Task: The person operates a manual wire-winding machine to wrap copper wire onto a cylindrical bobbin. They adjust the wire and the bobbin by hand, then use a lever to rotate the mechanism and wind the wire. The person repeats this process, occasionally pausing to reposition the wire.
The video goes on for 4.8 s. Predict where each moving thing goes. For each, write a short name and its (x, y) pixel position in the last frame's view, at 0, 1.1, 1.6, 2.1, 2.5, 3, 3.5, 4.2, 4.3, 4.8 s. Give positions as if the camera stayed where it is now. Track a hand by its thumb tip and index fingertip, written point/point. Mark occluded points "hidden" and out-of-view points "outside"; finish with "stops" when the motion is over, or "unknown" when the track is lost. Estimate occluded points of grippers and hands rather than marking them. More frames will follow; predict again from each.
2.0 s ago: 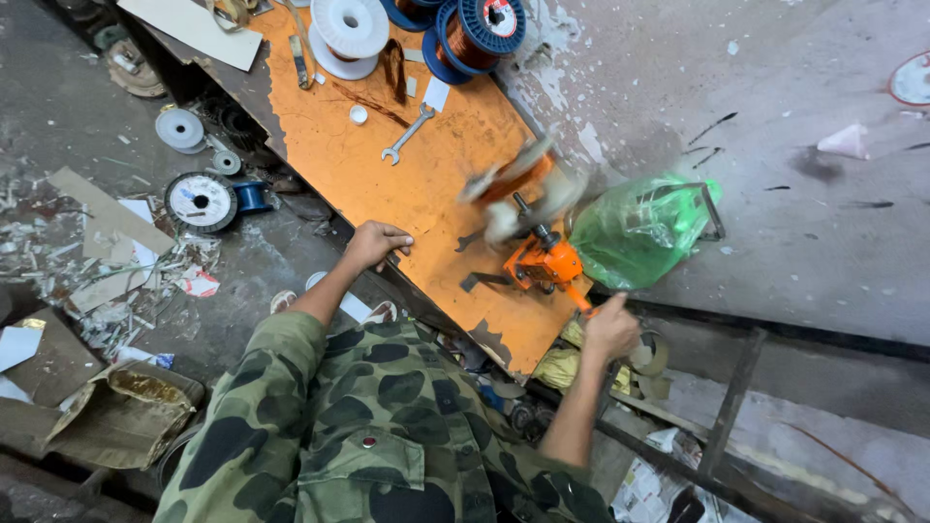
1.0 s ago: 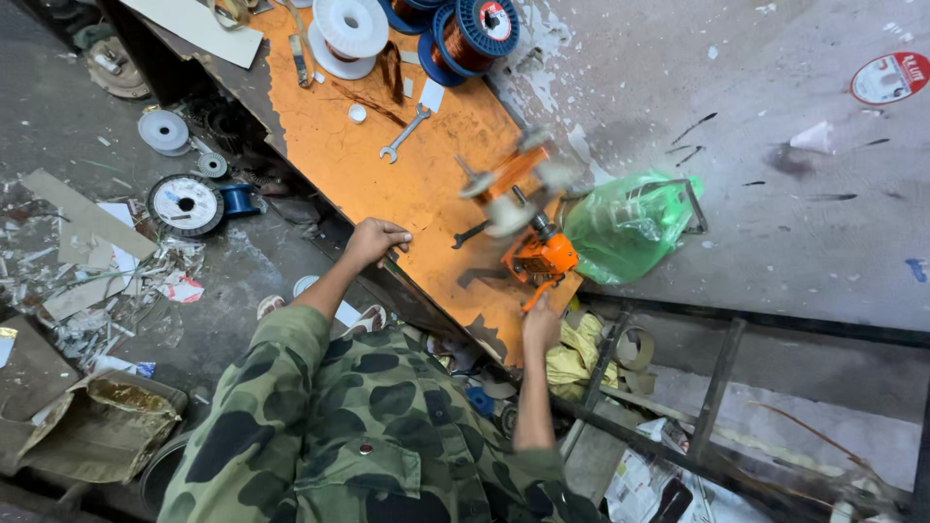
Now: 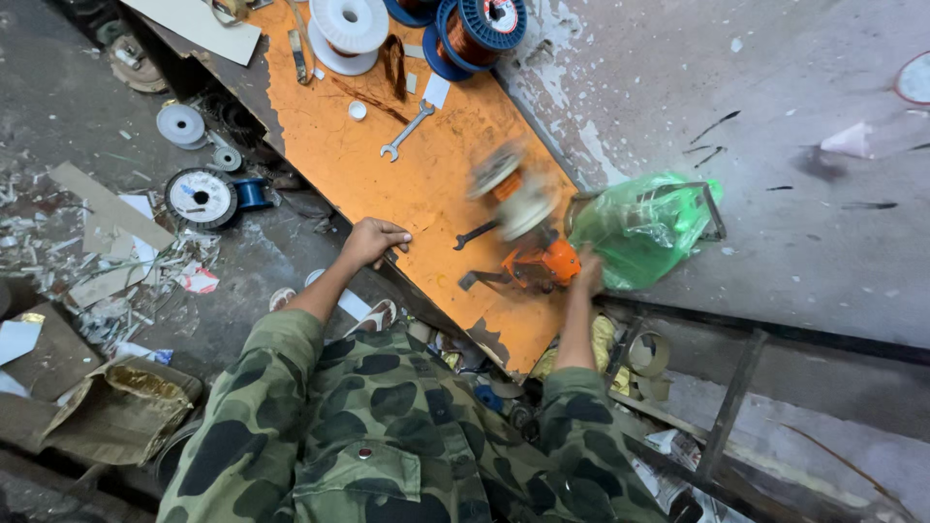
orange winder crank handle: (581, 259) (597, 273) (551, 287) (563, 304) (596, 277) (559, 285) (558, 302) (590, 262) (585, 261) (543, 301)
right hand: (588, 218)/(583, 253) (648, 236)/(627, 257) (547, 244)/(551, 251) (587, 298)/(574, 326) (645, 246)/(628, 266) (551, 240)/(566, 237) (575, 301)/(557, 323) (617, 217)/(607, 242) (598, 222)/(589, 247) (553, 284)/(541, 310)

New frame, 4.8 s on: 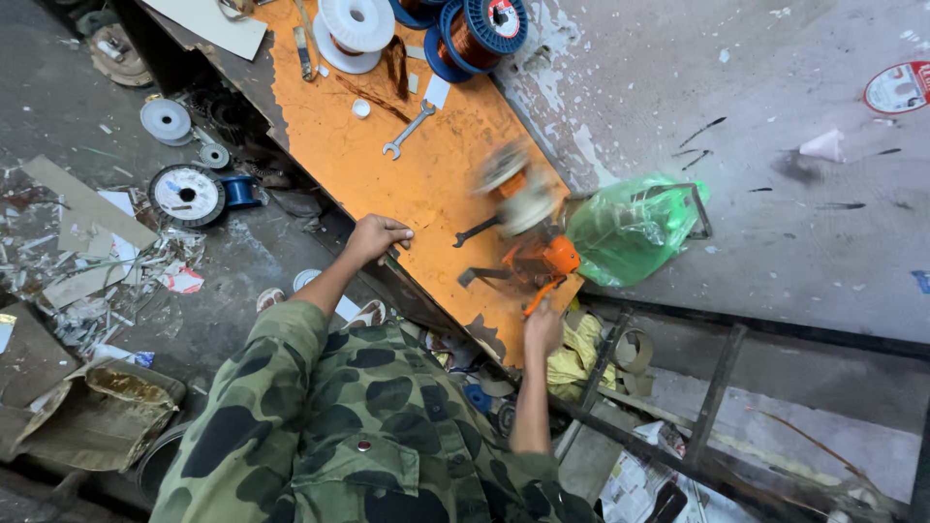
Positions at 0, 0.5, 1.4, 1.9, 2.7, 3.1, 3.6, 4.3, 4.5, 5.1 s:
orange winder crank handle: (539, 298) (582, 290) (536, 291) (571, 296) (554, 284) (543, 300) (587, 284) (551, 283) (536, 293) (581, 291)
right hand: (550, 280)/(537, 307) (628, 270)/(613, 292) (532, 269)/(536, 285) (611, 285)/(593, 305) (554, 235)/(561, 244) (552, 289)/(537, 314) (635, 262)/(618, 283) (553, 235)/(545, 257) (545, 268)/(539, 291) (625, 274)/(605, 292)

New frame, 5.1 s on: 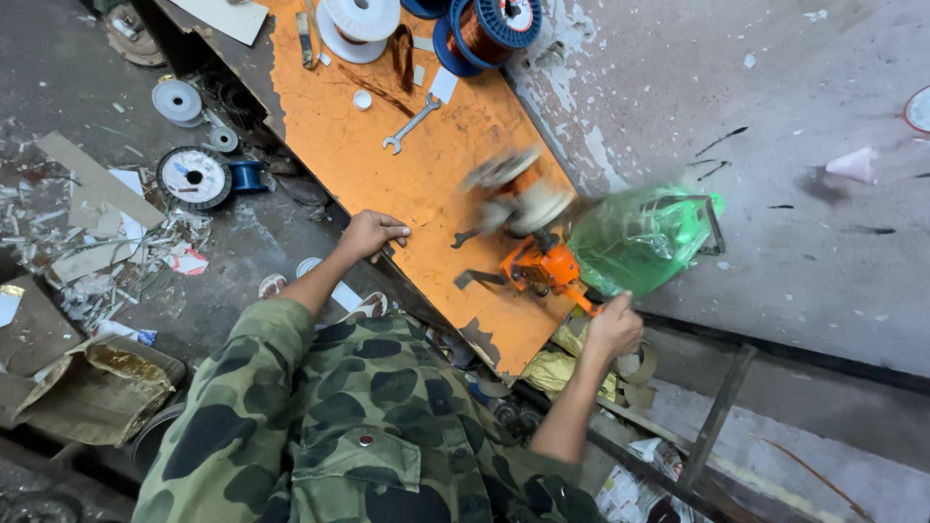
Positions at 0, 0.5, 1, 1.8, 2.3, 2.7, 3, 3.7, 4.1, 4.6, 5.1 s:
orange winder crank handle: (581, 301) (586, 267) (538, 293) (587, 296) (590, 266) (553, 289) (534, 299) (566, 304) (591, 293) (595, 272) (587, 263)
right hand: (628, 287)/(607, 303) (617, 225)/(602, 254) (546, 266)/(537, 281) (635, 279)/(614, 297) (618, 225)/(608, 251) (541, 235)/(552, 235) (542, 273)/(530, 292) (602, 300)/(586, 323) (640, 273)/(617, 289) (635, 238)/(621, 254) (594, 227)/(592, 248)

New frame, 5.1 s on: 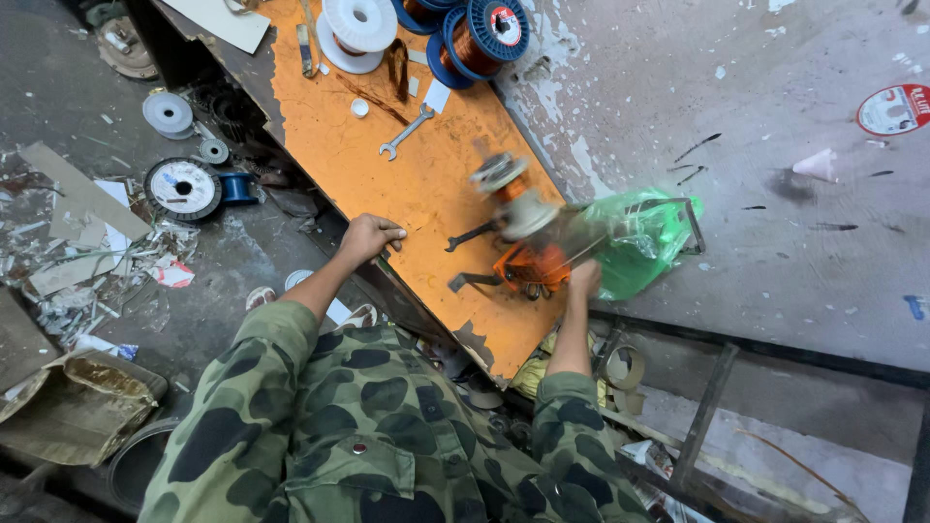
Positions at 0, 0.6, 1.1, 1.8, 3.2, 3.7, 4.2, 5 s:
orange winder crank handle: (577, 266) (554, 285) (541, 286) (573, 265) hidden hidden hidden hidden
wooden winding arm with bobbins and copper coil: (516, 200) (522, 194) (519, 194) (508, 189) hidden hidden (510, 226) (498, 206)
left hand: (415, 225)/(413, 229) (417, 227)/(415, 230) (426, 224)/(424, 225) (423, 223)/(421, 227) outside unknown
right hand: (582, 230)/(581, 252) (537, 243)/(552, 244) (534, 257)/(531, 265) (583, 260)/(588, 252) unknown

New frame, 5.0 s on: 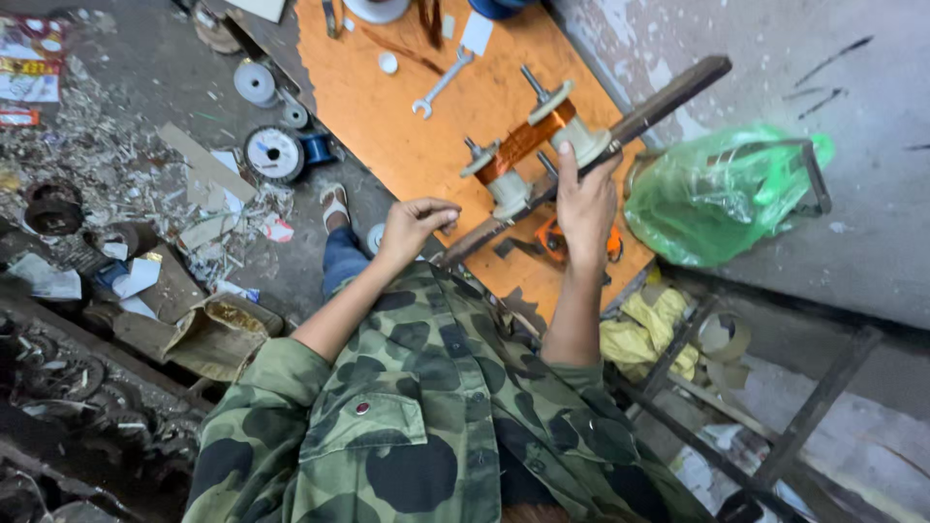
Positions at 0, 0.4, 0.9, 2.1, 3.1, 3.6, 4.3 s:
left hand: (461, 203)/(466, 199) (449, 205)/(453, 208) (447, 144)/(449, 142) (398, 85)/(407, 86) (504, 209)/(507, 199) (465, 176)/(466, 173) (501, 166)/(480, 126)
right hand: (566, 147)/(606, 141) (579, 147)/(605, 145) (573, 158)/(601, 158) (569, 153)/(637, 138) (503, 236)/(526, 194) (537, 231)/(537, 218) (582, 260)/(585, 247)

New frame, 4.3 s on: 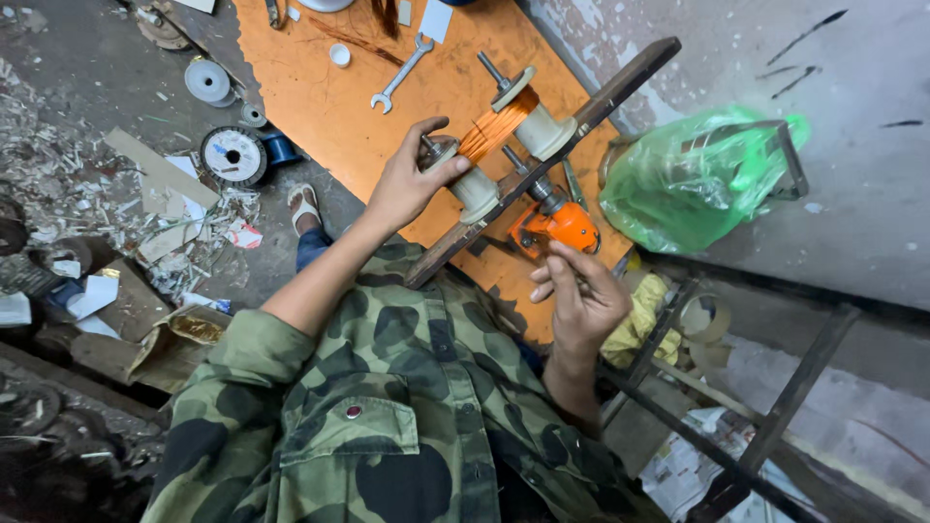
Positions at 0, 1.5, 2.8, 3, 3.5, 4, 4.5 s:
wooden winding arm with bobbins and copper coil: (511, 151) (511, 133) (498, 119) (507, 132) (502, 130) (506, 137) (506, 138)
left hand: (466, 163)/(442, 120) (483, 160)/(462, 108) (483, 155)/(461, 102) (479, 152)/(456, 103) (478, 147)/(454, 102) (480, 149)/(457, 117) (479, 161)/(457, 124)
right hand: (556, 259)/(559, 246) (602, 361)/(586, 341) (528, 180)/(544, 170) (522, 177)/(546, 170) (509, 160)/(543, 163) (508, 164)/(544, 172) (507, 163)/(541, 171)

